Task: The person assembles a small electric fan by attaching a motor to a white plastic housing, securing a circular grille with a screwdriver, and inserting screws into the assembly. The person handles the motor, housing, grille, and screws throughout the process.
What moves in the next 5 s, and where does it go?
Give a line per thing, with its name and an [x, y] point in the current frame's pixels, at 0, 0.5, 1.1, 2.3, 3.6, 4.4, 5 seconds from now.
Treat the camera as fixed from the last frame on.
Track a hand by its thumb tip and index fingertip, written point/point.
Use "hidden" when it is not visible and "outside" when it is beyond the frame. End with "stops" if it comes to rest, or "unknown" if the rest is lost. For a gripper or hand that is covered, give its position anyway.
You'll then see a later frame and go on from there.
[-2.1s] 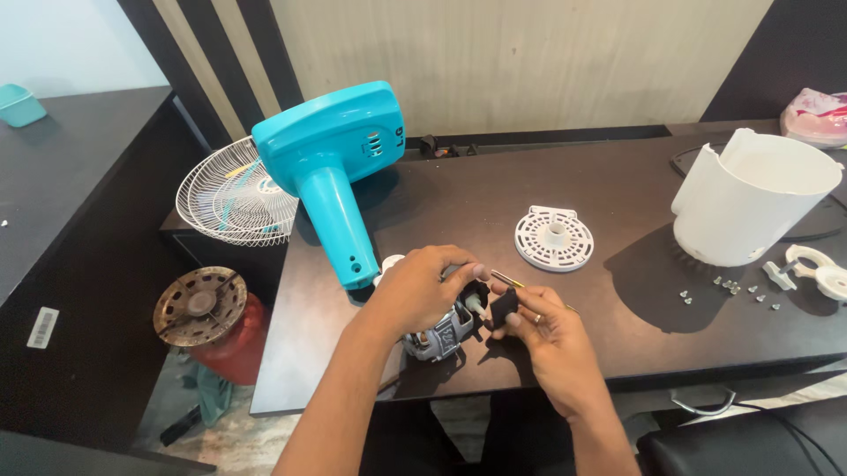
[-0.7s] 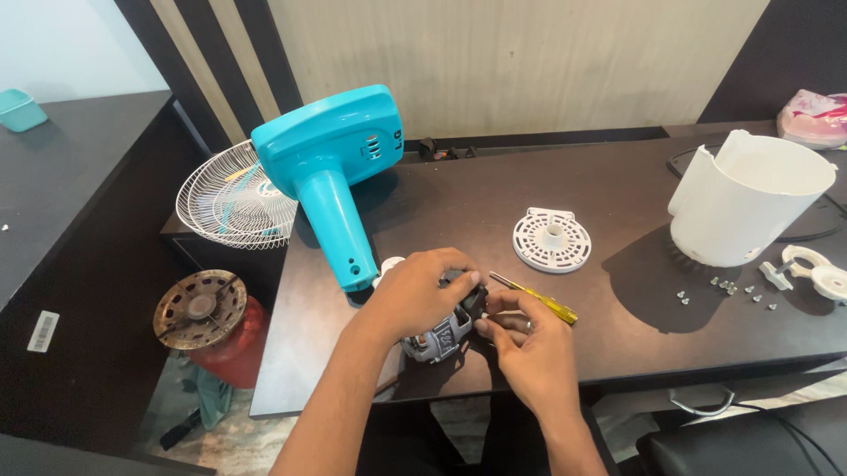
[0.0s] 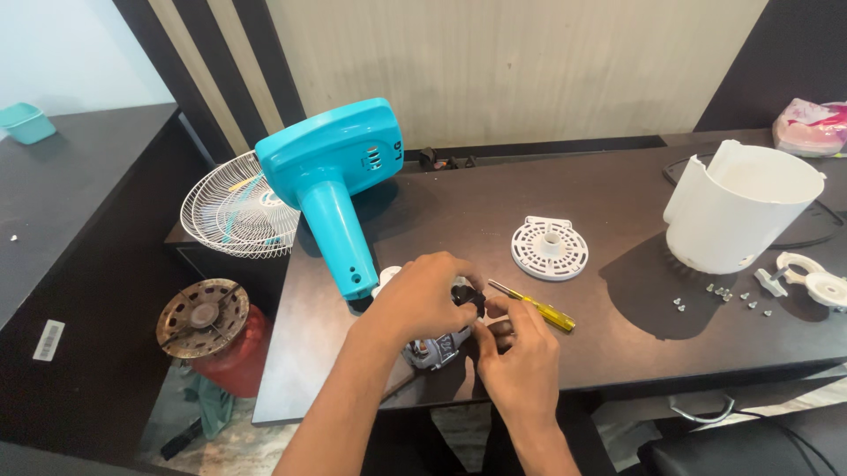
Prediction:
small silver screw: [682, 308] [682, 308] [682, 308] [682, 308] hidden [484, 298] [481, 298]
right hand: [476, 325]/[488, 304] [475, 325]/[489, 300] [476, 324]/[489, 303] [488, 328]/[493, 300] [521, 286]/[519, 279] [492, 299]/[490, 288] [486, 301]/[486, 289]

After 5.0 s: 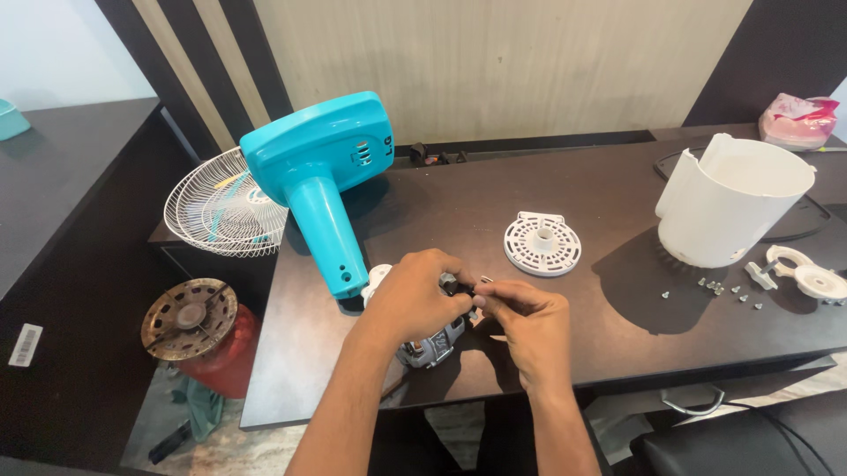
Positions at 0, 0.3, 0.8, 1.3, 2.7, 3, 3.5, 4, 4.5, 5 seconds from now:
yellow-handled screwdriver: [488, 280] [488, 280] [488, 280] [488, 280] [529, 302] [531, 288] [532, 312] stops
right hand: [479, 299]/[479, 287] [477, 293]/[480, 284] [476, 290]/[482, 286] [479, 293]/[483, 286] [536, 308]/[540, 292] [545, 290]/[540, 293] [523, 311]/[522, 303] stops

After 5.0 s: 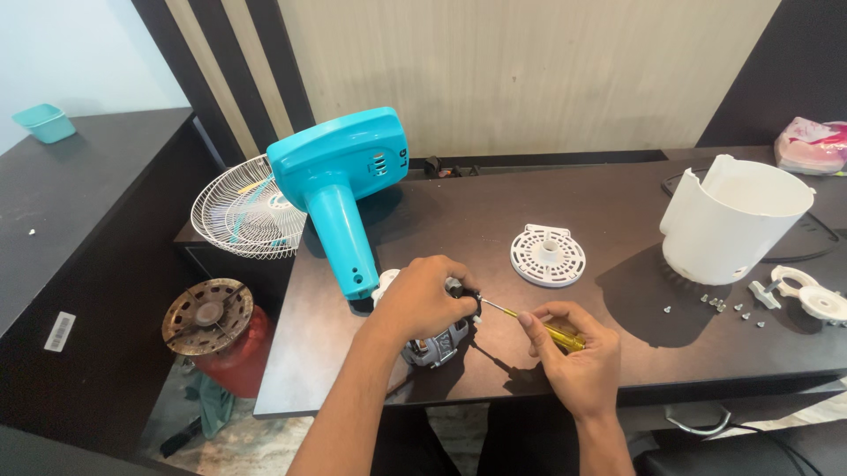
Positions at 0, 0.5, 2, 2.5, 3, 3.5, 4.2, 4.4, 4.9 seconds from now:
yellow-handled screwdriver: [536, 324] [532, 324] [518, 329] [517, 332] [519, 327] [522, 326] [510, 320] [506, 315] [502, 314]
right hand: [523, 318]/[531, 316] [523, 328]/[541, 315] [499, 329]/[518, 313] [497, 332]/[511, 316] [498, 325]/[517, 315] [502, 326]/[514, 315] [500, 322]/[508, 316] [501, 313]/[508, 320] [501, 315]/[509, 311]

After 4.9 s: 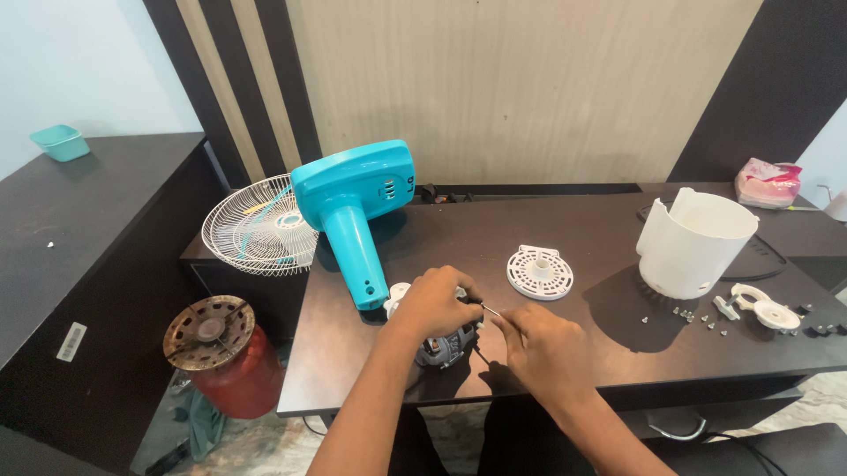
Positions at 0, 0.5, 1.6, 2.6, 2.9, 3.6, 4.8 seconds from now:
yellow-handled screwdriver: [500, 316] [520, 326] [512, 329] [503, 319] [499, 318] [516, 330] [649, 318]
right hand: [499, 318]/[506, 315] [500, 317]/[511, 319] [496, 328]/[507, 325] [503, 335]/[506, 324] [501, 336]/[506, 324] [495, 333]/[502, 310] [627, 319]/[647, 318]

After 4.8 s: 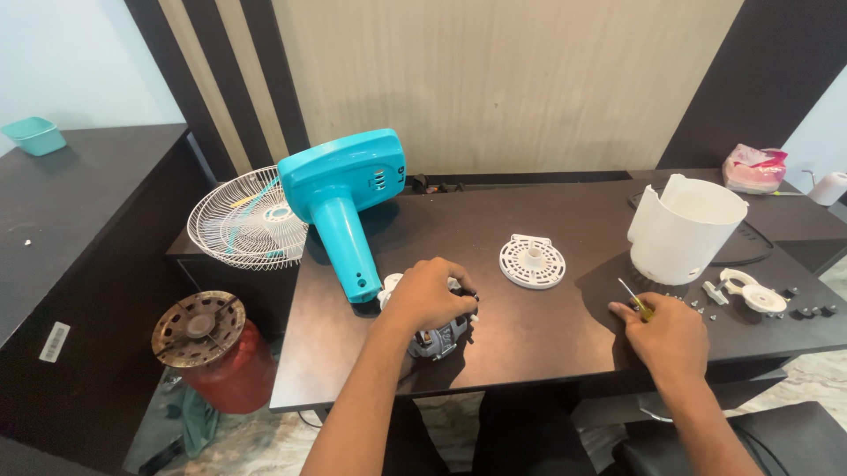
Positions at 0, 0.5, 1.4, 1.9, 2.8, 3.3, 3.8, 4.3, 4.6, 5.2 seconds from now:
yellow-handled screwdriver: [641, 305] [635, 311] [527, 319] [512, 322] [498, 321] [499, 320] [495, 320] stops
small silver screw: hidden hidden [502, 312] [479, 321] hidden hidden hidden hidden hidden hidden
right hand: [618, 306]/[638, 306] [597, 313]/[608, 324] [494, 313]/[493, 314] [478, 330]/[483, 329] [471, 333]/[480, 329] [476, 328]/[481, 327] [468, 331]/[474, 331] [467, 332]/[471, 332] [469, 329]/[482, 321] [473, 323]/[485, 318]

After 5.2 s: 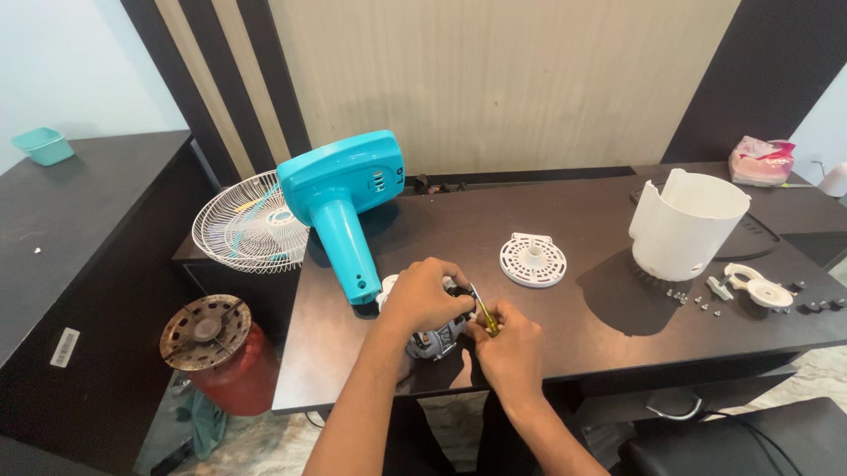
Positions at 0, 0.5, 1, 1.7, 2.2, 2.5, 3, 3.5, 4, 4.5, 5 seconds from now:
yellow-handled screwdriver: [488, 317] [488, 314] [523, 347] [506, 359] [505, 357] stops
right hand: [470, 322]/[482, 318] [467, 326]/[481, 319] [505, 349]/[515, 321] [494, 356]/[498, 343] [489, 359]/[499, 342] [490, 350]/[496, 338] [484, 356]/[494, 337] [478, 351]/[493, 340] [476, 351]/[489, 343] [482, 347]/[494, 345] [484, 348]/[491, 338]

